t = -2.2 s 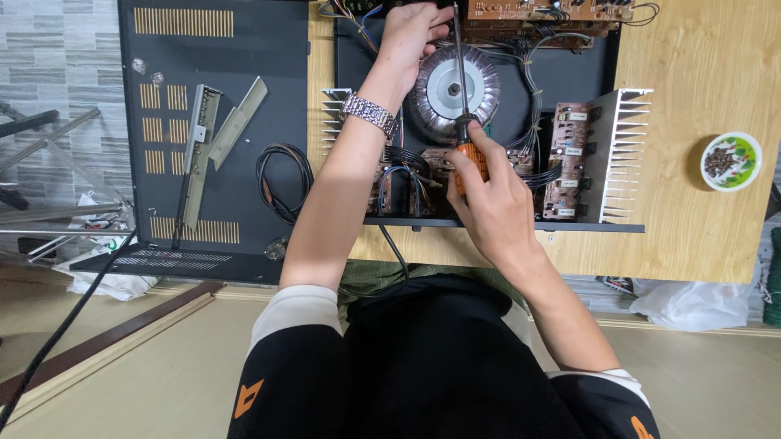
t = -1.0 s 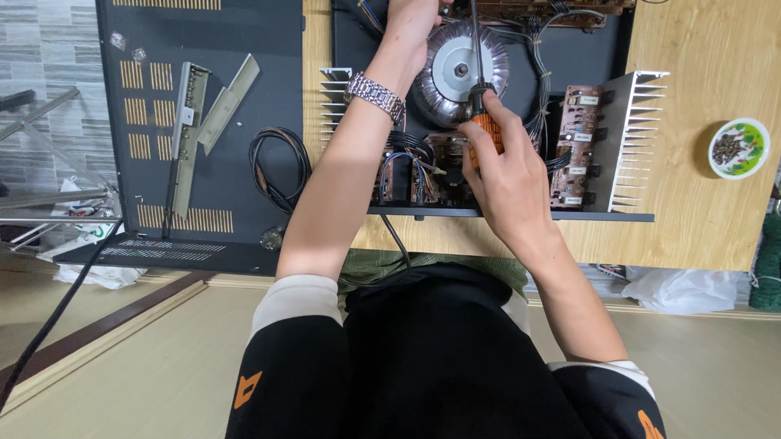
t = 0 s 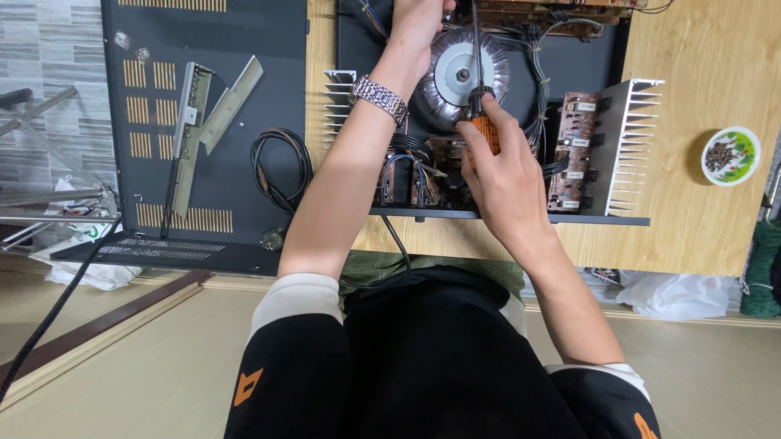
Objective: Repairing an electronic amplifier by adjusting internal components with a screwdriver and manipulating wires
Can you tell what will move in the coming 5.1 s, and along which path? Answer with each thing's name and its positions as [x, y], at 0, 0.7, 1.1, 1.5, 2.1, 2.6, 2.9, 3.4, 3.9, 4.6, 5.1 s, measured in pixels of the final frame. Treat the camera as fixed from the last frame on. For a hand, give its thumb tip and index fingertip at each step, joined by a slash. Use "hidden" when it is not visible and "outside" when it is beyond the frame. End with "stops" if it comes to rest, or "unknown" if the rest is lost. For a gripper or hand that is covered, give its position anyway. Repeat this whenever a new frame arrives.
left hand: outside [499, 171]/[465, 149] [503, 179]/[482, 132] [498, 181]/[497, 135] [485, 175]/[476, 132] [488, 178]/[495, 138] [482, 178]/[467, 129] [488, 177]/[489, 132] [490, 179]/[490, 136] stops
right hand: [476, 147]/[467, 121] [463, 160]/[465, 126] [482, 165]/[484, 114] [488, 176]/[500, 114] [480, 184]/[489, 115] [471, 179]/[495, 120] [464, 174]/[494, 113] [467, 174]/[481, 107] [465, 175]/[479, 110] [468, 174]/[478, 110] [473, 175]/[478, 111]

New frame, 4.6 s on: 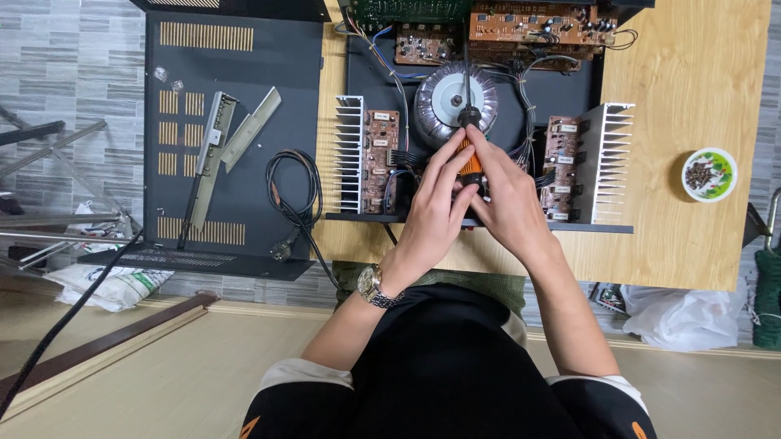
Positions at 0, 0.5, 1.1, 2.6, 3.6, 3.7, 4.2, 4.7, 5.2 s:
screwdriver with orange and black handle: [469, 116] [470, 116] [468, 116] [468, 122] [476, 118] [475, 118] [474, 115] [480, 118] [484, 116]
left hand: [477, 184]/[475, 145] [477, 184]/[477, 147] [476, 186]/[473, 152] [460, 32]/[452, 26] [461, 26]/[450, 24] [461, 27]/[451, 25] [460, 26]/[450, 24] [458, 28]/[448, 23] [466, 46]/[449, 27]
right hand: [458, 181]/[464, 124] [463, 183]/[464, 124] [462, 185]/[461, 126] [456, 189]/[470, 133] [474, 158]/[484, 119] [473, 158]/[484, 119] [468, 156]/[481, 117] [473, 163]/[484, 120] [482, 154]/[496, 117]

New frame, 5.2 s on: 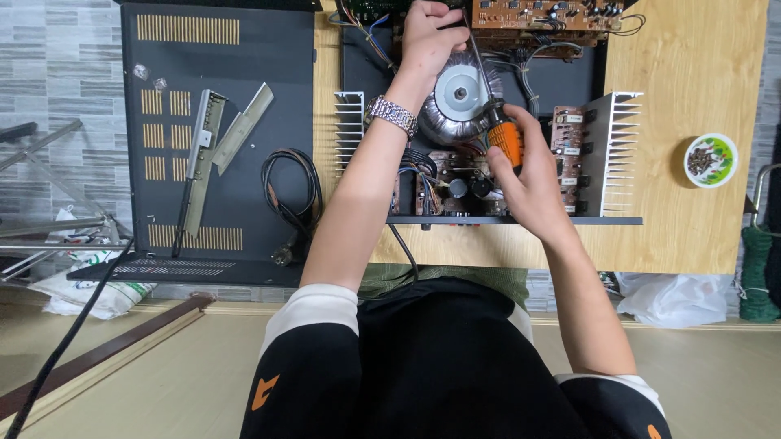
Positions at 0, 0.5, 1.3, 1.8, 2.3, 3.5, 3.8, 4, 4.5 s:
screwdriver with orange and black handle: [494, 110] [489, 112] [474, 116] [488, 110] [499, 114] [488, 116] [486, 117] [482, 114] [479, 114]
left hand: [466, 33]/[447, 13] [469, 32]/[452, 11] [490, 174]/[465, 159] [517, 180]/[487, 155] [523, 191]/[505, 158] [513, 183]/[491, 157] [508, 182]/[503, 165] [495, 184]/[504, 169] [501, 185]/[485, 166]
right hand: [493, 150]/[506, 110] [485, 151]/[504, 121] [477, 137]/[465, 141] [489, 123]/[482, 123] [506, 128]/[500, 122] [495, 129]/[491, 124] [495, 125]/[469, 127] [482, 116]/[465, 138] [478, 119]/[464, 134]

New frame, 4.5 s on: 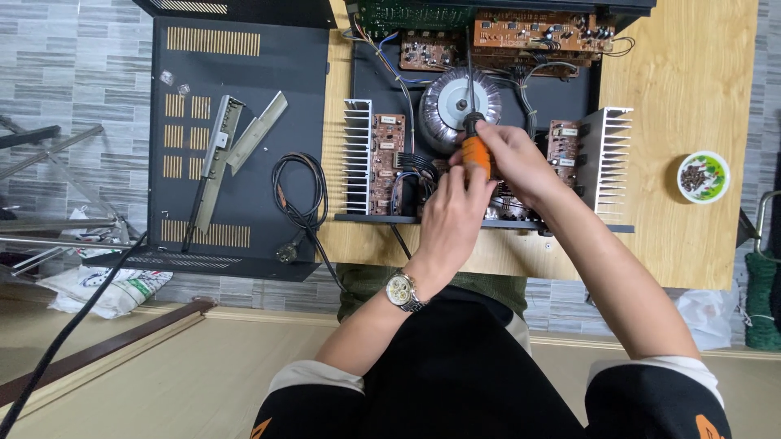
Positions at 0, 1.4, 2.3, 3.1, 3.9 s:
screwdriver with orange and black handle: [472, 121] [480, 123] [489, 123] [479, 120] [496, 134]
left hand: [492, 186]/[477, 168] [497, 188]/[506, 185] [495, 182]/[511, 163] [488, 218]/[510, 197] [463, 35]/[454, 30]
right hand: [472, 125]/[459, 141] [489, 136]/[475, 138] [500, 131]/[488, 137] [482, 131]/[474, 144] [496, 143]/[481, 153]

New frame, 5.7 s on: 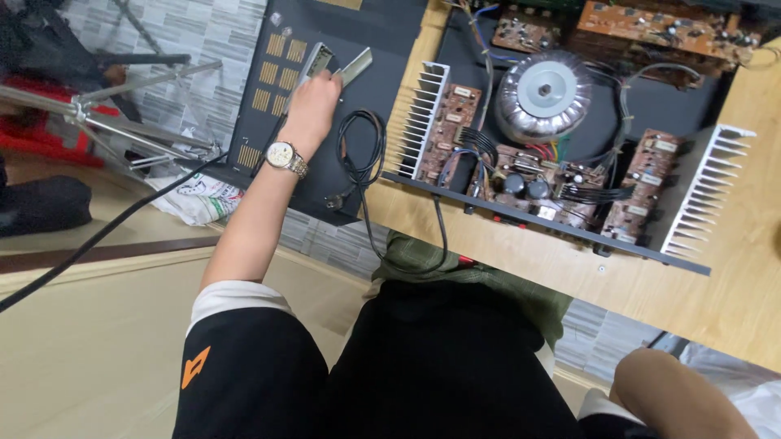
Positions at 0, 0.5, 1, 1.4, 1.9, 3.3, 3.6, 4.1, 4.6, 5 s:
screwdriver with orange and black handle: hidden hidden [606, 285] [517, 275] [509, 285] [494, 284] [511, 282] [518, 272] [514, 282] [510, 284]
left hand: [318, 96]/[332, 89] [326, 98]/[334, 92] [349, 114]/[347, 113] [358, 206]/[364, 195] [362, 224]/[367, 215] [391, 197]/[395, 198] [404, 185]/[413, 183] [414, 173]/[424, 180] [397, 197]/[405, 202] [396, 202]/[400, 206]

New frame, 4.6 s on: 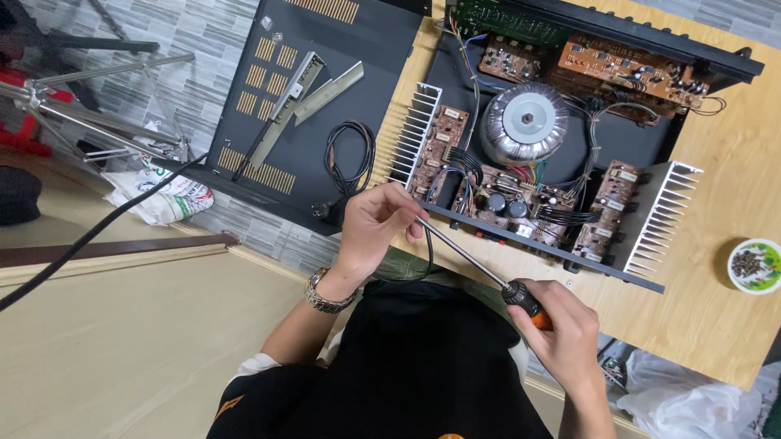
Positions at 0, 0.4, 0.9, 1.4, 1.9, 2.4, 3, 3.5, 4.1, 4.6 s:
screwdriver with orange and black handle: [514, 291] [510, 293] [498, 294] [513, 208] [531, 151] [535, 142] [544, 137] [541, 140] [529, 138] [526, 136]
left hand: [413, 209]/[418, 214] [413, 213]/[414, 217] [412, 200]/[419, 209] [519, 77]/[532, 89] [558, 43]/[543, 59] [558, 42]/[553, 50] [552, 67]/[541, 68] [511, 184]/[498, 168] [514, 184]/[499, 159] [512, 180]/[501, 156]
right hand: [511, 305]/[522, 288] [508, 308]/[522, 289] [499, 306]/[505, 289] [483, 273]/[503, 223] [479, 204]/[518, 159] [482, 195]/[521, 153] [490, 195]/[533, 149] [495, 200]/[539, 147] [486, 209]/[519, 145] [487, 212]/[517, 144]

